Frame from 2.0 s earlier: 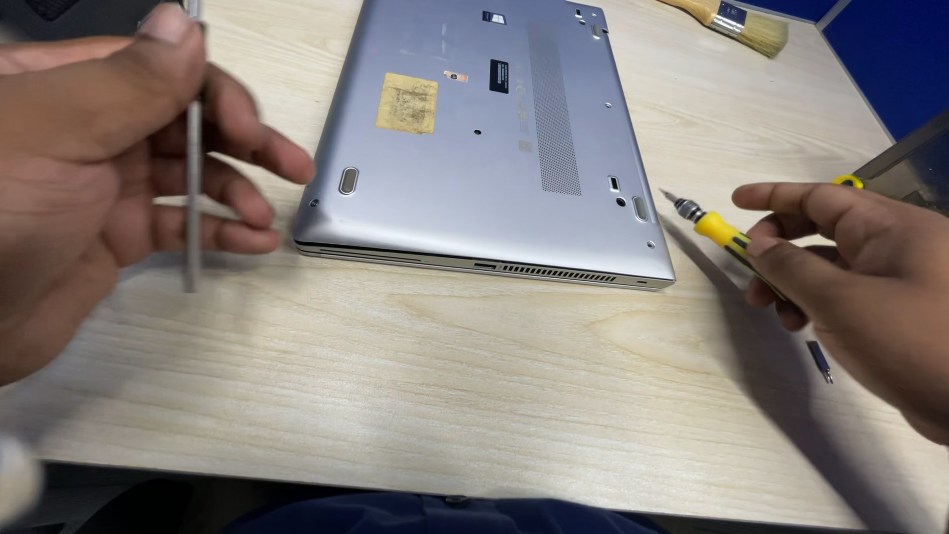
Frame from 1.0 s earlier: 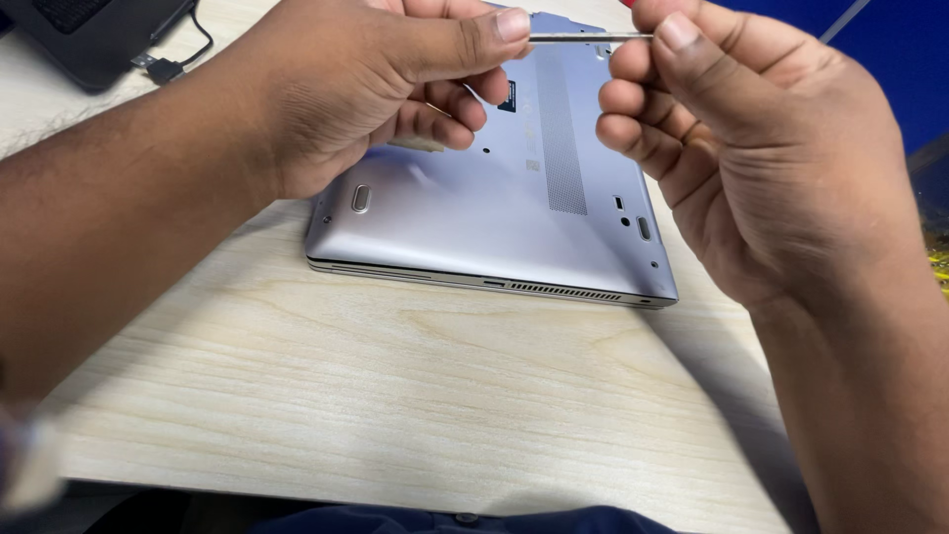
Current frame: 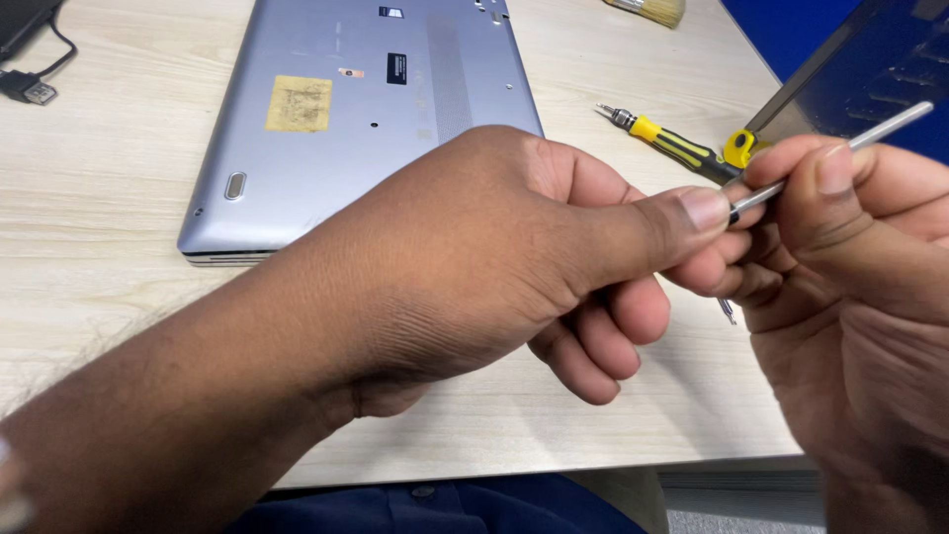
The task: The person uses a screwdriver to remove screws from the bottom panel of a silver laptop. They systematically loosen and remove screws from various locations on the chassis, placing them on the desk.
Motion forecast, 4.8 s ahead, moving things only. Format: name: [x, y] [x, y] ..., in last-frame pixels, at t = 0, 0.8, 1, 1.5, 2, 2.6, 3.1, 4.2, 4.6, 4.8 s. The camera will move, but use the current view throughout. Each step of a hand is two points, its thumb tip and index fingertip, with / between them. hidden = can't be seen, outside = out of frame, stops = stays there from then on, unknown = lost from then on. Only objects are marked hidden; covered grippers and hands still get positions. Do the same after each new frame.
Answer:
yellow and black screwdriver: [670, 144] [670, 144] [670, 144] [670, 144] [721, 107] [715, 150] [814, 202] [382, 60] [428, 73] [410, 70]
metal screwdriver extension rod: [793, 182] [692, 157] [709, 180] [665, 223] [637, 208] [554, 270] stops
small dark metal screwdriver bit: [727, 310] [727, 310] [727, 310] [727, 310] [727, 310] [727, 310] [727, 310] [459, 154] [312, 69] [272, 62]
small silver screwdriver bit: [601, 110] [601, 110] [601, 110] [601, 110] [667, 34] [559, 160] [468, 267] [444, 288] stops
left hand: [712, 205]/[677, 292] [670, 247]/[646, 231] [665, 259]/[646, 228] [622, 259]/[622, 204] [603, 311]/[600, 261] [567, 183]/[530, 204] [475, 282]/[462, 281] [307, 139]/[267, 134] [335, 72]/[334, 68] [338, 81]/[351, 93]
right hand: [844, 151]/[761, 183] [689, 256]/[710, 242] [783, 128]/[663, 170] [748, 113]/[741, 111] [737, 125]/[741, 112] [765, 114]/[710, 130] [735, 209]/[753, 236] [310, 75]/[325, 67] [359, 73]/[357, 51] [344, 73]/[371, 64]

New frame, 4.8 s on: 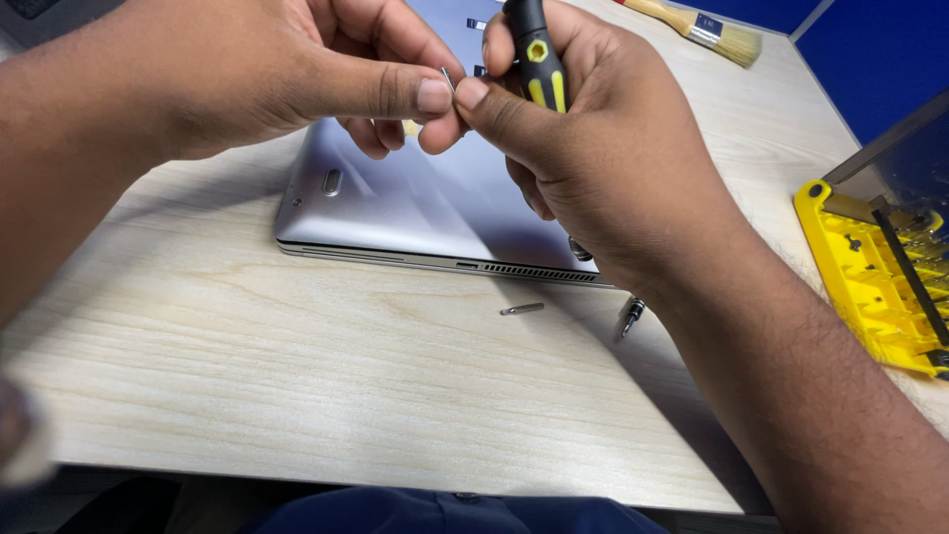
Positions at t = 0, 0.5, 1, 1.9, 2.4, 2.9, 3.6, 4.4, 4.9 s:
yellow and black screwdriver: [546, 92] [591, 58] [549, 46] [496, 19] outside outside outside outside outside
small dark metal screwdriver bit: [448, 82] hidden hidden [425, 72] hidden hidden [438, 66] [437, 68] [588, 90]
left hand: [453, 92]/[455, 102] outside/[392, 29] [399, 18]/[395, 58] [424, 81]/[418, 90] [424, 23]/[421, 15] outside/[383, 11] outside outside outside
right hand: [461, 85]/[491, 79] outside outside outside outside unknown

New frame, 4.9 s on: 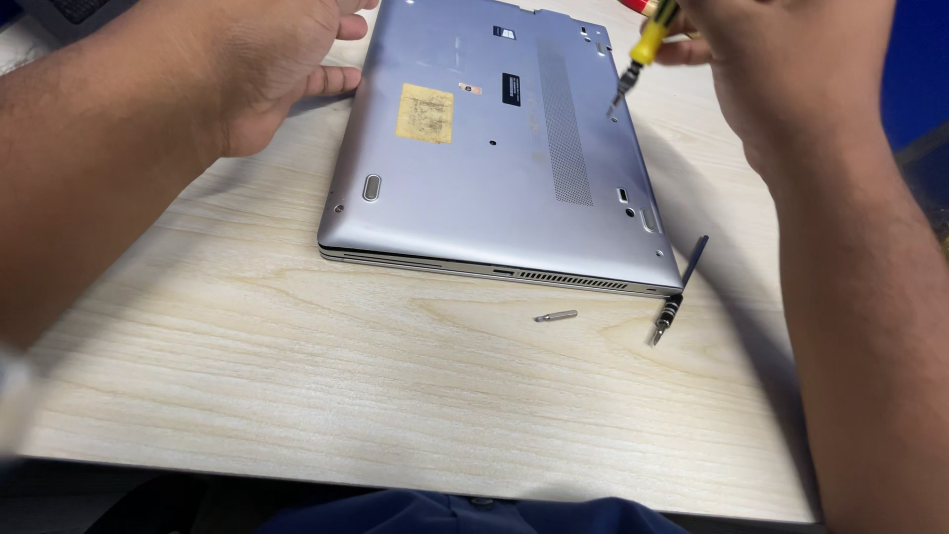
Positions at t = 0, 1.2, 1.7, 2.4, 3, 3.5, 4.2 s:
yellow and black screwdriver: [657, 22] [736, 120] [714, 126] [712, 121] [711, 111] [716, 120] [713, 122]
small dark metal screwdriver bit: [614, 104] [628, 222] stops
left hand: outside outside/[384, 23] outside/[388, 29] outside/[384, 24] outside/[388, 21] outside/[388, 23] outside/[385, 29]
right hand: outside [733, 142]/[823, 54] [705, 140]/[796, 45] [741, 105]/[790, 46] [737, 107]/[784, 46] [721, 125]/[783, 52] [736, 127]/[790, 65]

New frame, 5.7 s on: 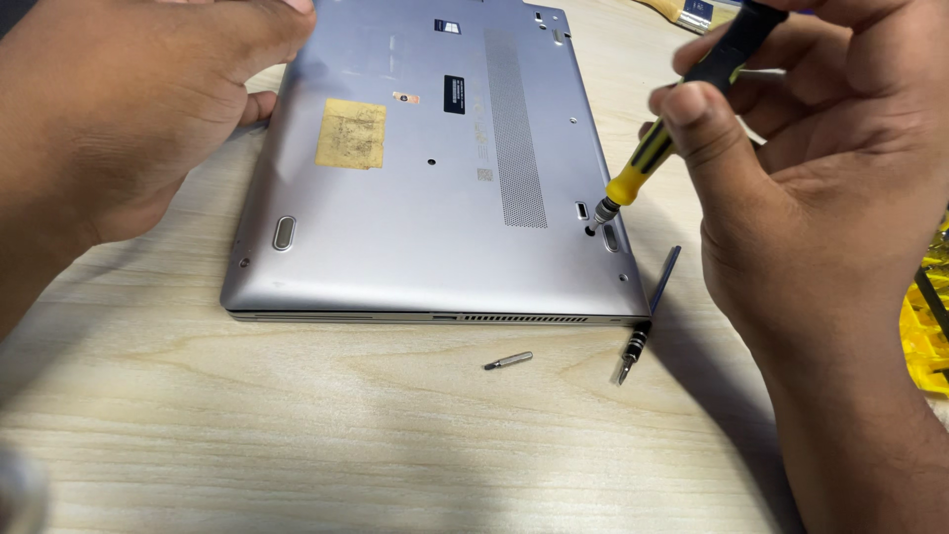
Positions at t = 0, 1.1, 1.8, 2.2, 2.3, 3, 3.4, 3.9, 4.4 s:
silver laptop: [437, 148] [437, 148] [494, 135] [482, 141] [477, 136] [463, 133] [462, 136] [470, 142] [502, 148]
yellow and black screwdriver: [675, 119] [881, 204] [829, 360] [848, 358] [858, 356] [695, 115] [690, 114] [694, 116] [721, 113]
small dark metal screwdriver bit: [592, 227] hidden outside outside outside [731, 199] [724, 202] [731, 191] [761, 202]
left hand: [300, 4]/[323, 34] [472, 301]/[491, 228] [484, 304]/[473, 227] [491, 308]/[494, 241] [493, 297]/[498, 234] [306, 14]/[319, 30] outside/[307, 45] outside/[263, 9] outside/[299, 33]
right hand: [700, 105]/[757, 46] [789, 144]/[769, 123] [785, 287]/[691, 294] [824, 275]/[698, 295] [835, 267]/[703, 285] [648, 75]/[621, 99] [635, 78]/[622, 102] [654, 67]/[632, 103] [660, 68]/[642, 101]

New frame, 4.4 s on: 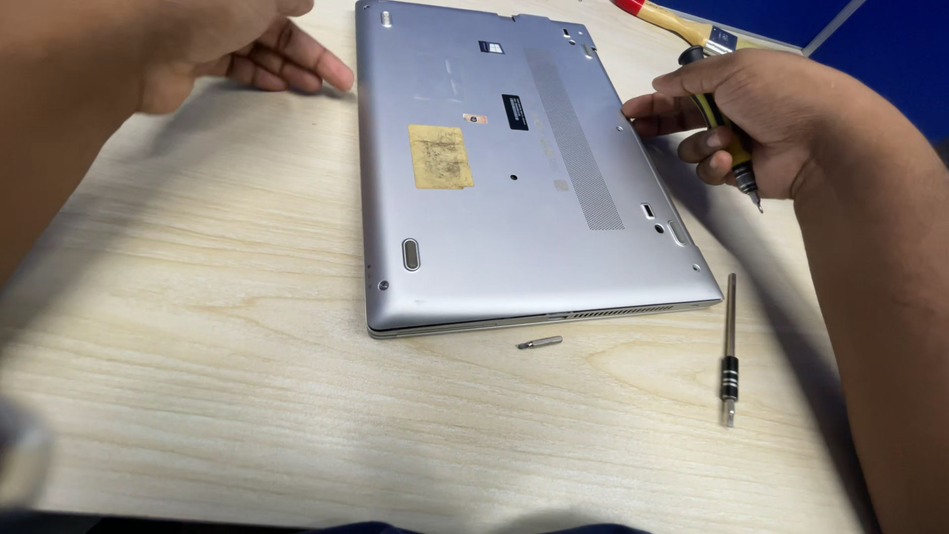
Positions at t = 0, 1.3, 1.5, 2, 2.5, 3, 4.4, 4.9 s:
silver laptop: [513, 159] [519, 165] [506, 163] [517, 170] [513, 172] [457, 211] [473, 210] [473, 222]
yellow and black screwdriver: [721, 126] [630, 29] [621, 17] outside [565, 4] [570, 18] outside [428, 2]
left hand: outside/[321, 53] [353, 0]/[346, 36] [375, 3]/[351, 38] [430, 34]/[363, 42] [435, 38]/[363, 50] [436, 40]/[358, 55] [428, 85]/[354, 69] [398, 14]/[340, 47]
right hand: [665, 85]/[647, 114] [565, 8]/[592, 21] [533, 21]/[561, 23] [507, 46]/[534, 17] [524, 56]/[549, 4] [548, 61]/[560, 59] [434, 39]/[449, 33] [429, 40]/[465, 50]

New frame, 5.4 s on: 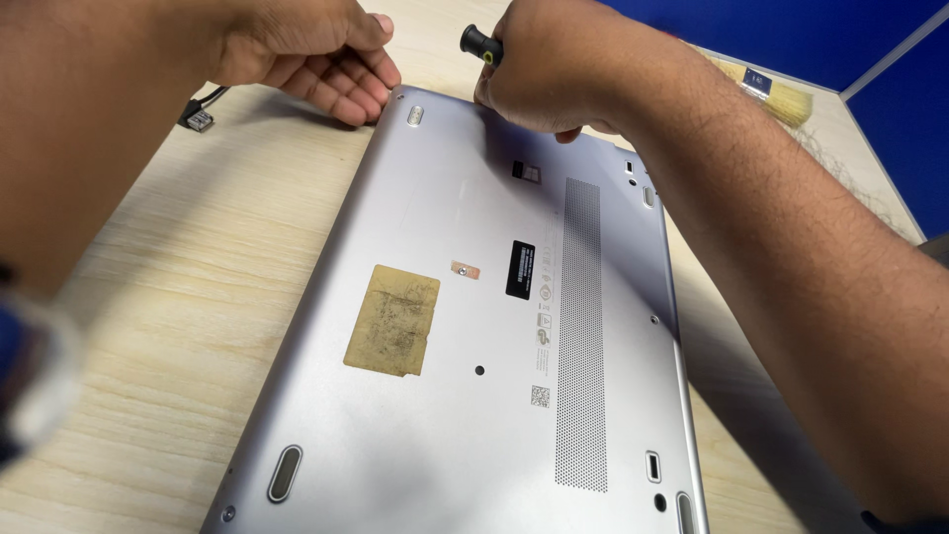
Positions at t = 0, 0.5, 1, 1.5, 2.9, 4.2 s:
silver laptop: [489, 311] [497, 314] [495, 313] [495, 309] [511, 306] [493, 315]
yellow and black screwdriver: [486, 49] [490, 51] [485, 54] [478, 36] [478, 30] [682, 121]
left hand: [384, 22]/[380, 80] [401, 49]/[392, 83] [394, 70]/[381, 94] [430, 103]/[377, 109] [426, 79]/[381, 97] [437, 91]/[410, 88]
right hand: [487, 93]/[512, 103] [502, 95]/[521, 100] [511, 96]/[522, 110] [450, 104]/[516, 98] [457, 121]/[519, 77] [651, 143]/[677, 158]

